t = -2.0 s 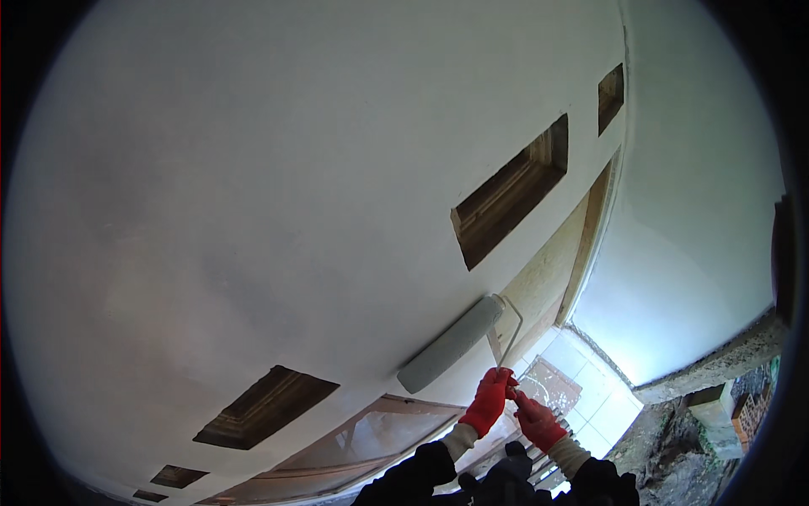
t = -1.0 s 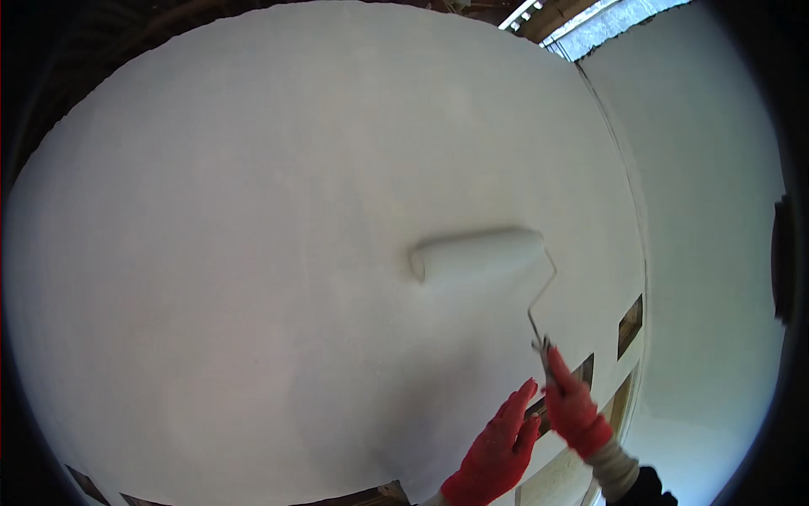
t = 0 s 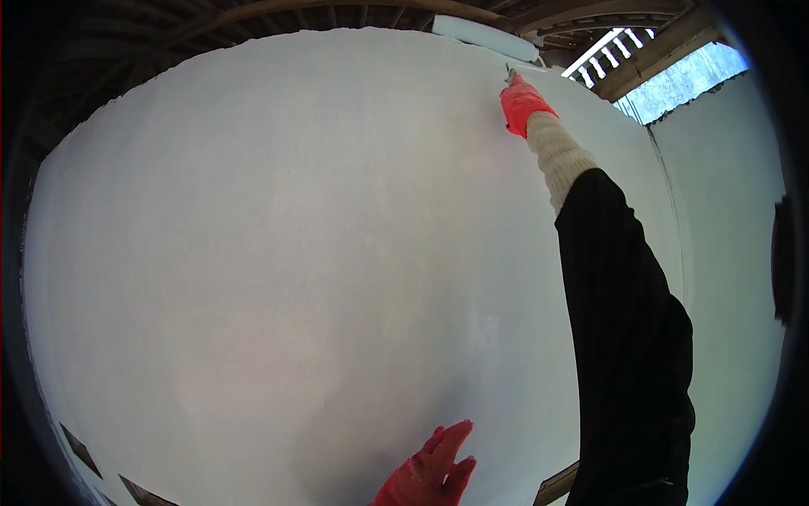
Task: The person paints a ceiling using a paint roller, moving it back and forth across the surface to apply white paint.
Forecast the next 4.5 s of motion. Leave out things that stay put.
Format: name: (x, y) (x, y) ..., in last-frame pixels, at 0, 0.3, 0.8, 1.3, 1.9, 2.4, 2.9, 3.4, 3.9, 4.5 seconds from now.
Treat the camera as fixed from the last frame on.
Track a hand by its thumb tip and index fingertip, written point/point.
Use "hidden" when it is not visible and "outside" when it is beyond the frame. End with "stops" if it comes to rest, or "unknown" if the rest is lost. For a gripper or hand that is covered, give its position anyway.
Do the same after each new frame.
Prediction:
white paint roller: (485, 38) (576, 102) (577, 452) outside outside (514, 457) (500, 217) (459, 35) (543, 94) outside
left hand: (466, 464)/(466, 428) (464, 505)/(469, 472) outside outside outside outside (565, 443)/(570, 399) (552, 444)/(564, 404) outside/(513, 484) outside
right hand: (499, 86)/(506, 80) (567, 141)/(575, 118) outside outside outside outside (582, 337)/(586, 296) (498, 112)/(491, 88) (526, 160)/(538, 126) outside

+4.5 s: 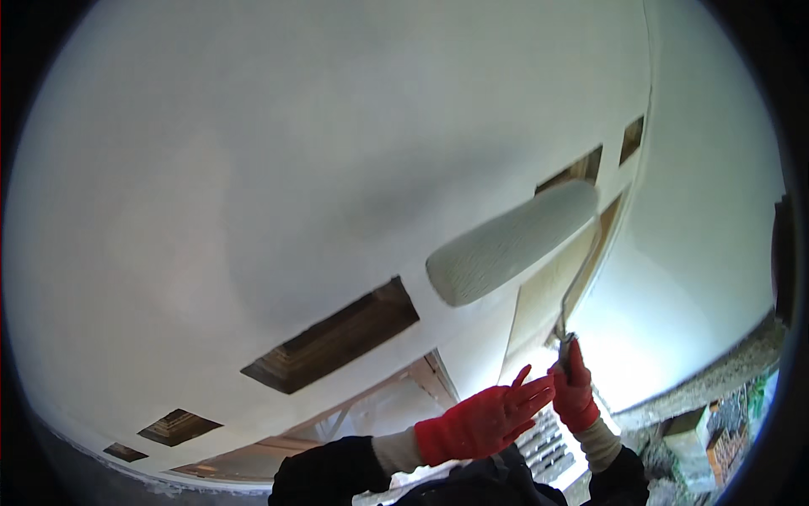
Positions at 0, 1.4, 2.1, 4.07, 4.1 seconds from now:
white paint roller: (512, 243) (449, 228) hidden (418, 60) (417, 108)
left hand: (532, 424)/(554, 389) (525, 354)/(542, 325) unknown
right hand: (556, 371)/(572, 336) (518, 349)/(519, 331) unknown

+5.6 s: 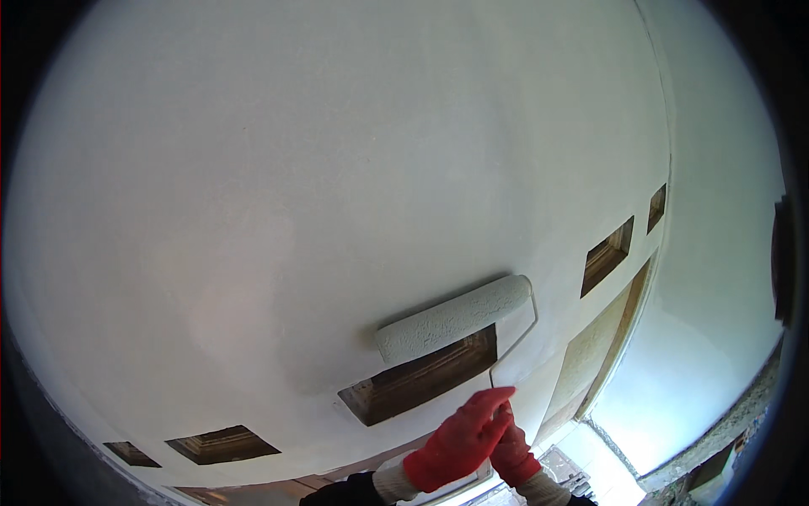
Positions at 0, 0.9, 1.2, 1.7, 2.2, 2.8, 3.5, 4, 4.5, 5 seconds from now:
white paint roller: (454, 319) (448, 233) (459, 248) (455, 204) outside hidden (446, 232) outside (397, 288) (394, 296)
left hand: (506, 412)/(510, 381) (497, 414)/(496, 371) (495, 437)/(495, 396) (464, 435)/(466, 393) (478, 400)/(477, 343) (433, 382)/(420, 329) (444, 445)/(449, 397) (370, 451)/(361, 404) (382, 502)/(391, 468) (389, 500)/(398, 465)
right hand: (484, 417)/(502, 384) (486, 374)/(509, 336) (493, 389)/(510, 353) (498, 350)/(517, 310) (484, 134)/(487, 90) outside (489, 367)/(507, 322) (312, 12)/outside (438, 418)/(460, 380) (434, 421)/(453, 387)

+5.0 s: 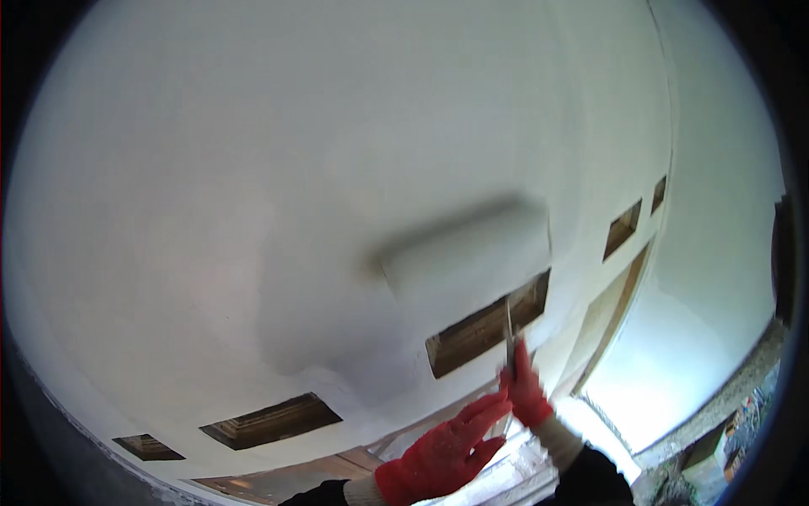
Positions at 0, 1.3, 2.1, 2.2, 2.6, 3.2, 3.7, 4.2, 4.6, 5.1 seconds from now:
white paint roller: (465, 249) hidden outside hidden outside (280, 58) (379, 350) (401, 411) (359, 315) (403, 433)
left hand: (501, 444)/(511, 404) (426, 354)/(421, 305) (447, 402)/(452, 364) (441, 396)/(444, 356) (410, 441)/(412, 409) (472, 477)/(476, 445) (421, 502)/(429, 475) outside/(408, 486) (396, 505)/(408, 487) (404, 500)/(413, 483)

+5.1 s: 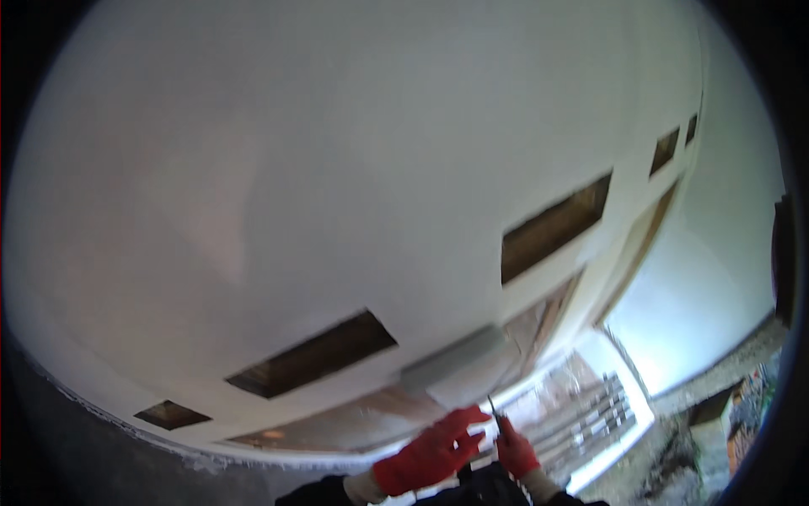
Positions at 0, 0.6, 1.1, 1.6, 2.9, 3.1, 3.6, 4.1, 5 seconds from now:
white paint roller: (453, 359) outside (405, 154) hidden hidden hidden (186, 6) (396, 294) (355, 294)
left hand: (480, 435)/(488, 414) (465, 372)/(465, 324) (382, 403)/(374, 377) (285, 362)/(267, 324) (275, 406)/(256, 380) (277, 427)/(258, 403) (347, 481)/(347, 461) (390, 496)/(385, 473) (396, 469)/(387, 446)
right hand: (498, 439)/(505, 414) (447, 172)/(460, 78) (474, 328)/(484, 276) unknown

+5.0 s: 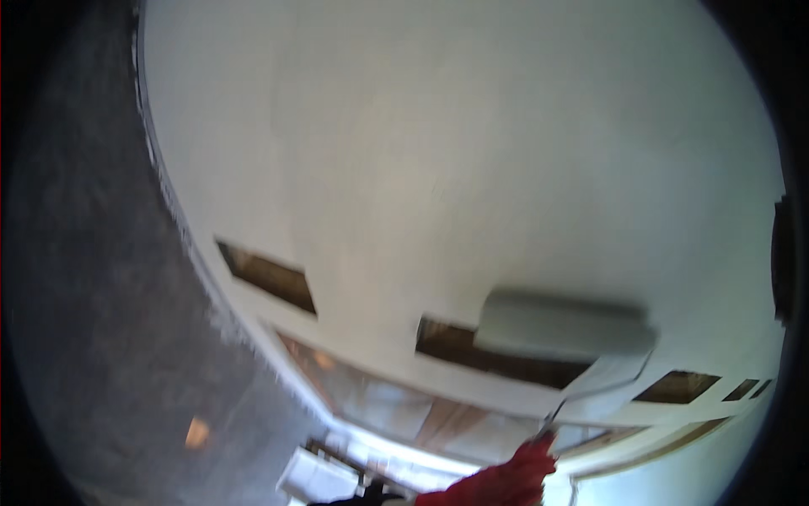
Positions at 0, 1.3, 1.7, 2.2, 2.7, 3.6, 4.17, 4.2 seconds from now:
white paint roller: (565, 329) hidden (567, 186) (479, 331) (483, 296) hidden (429, 1) (432, 94)
left hand: (539, 492)/(556, 470) (478, 368)/(510, 330) (477, 432)/(507, 396) (449, 422)/(458, 393) (482, 413)/(485, 409) (340, 267)/(347, 218) (335, 390)/(334, 364) (336, 402)/(339, 378)

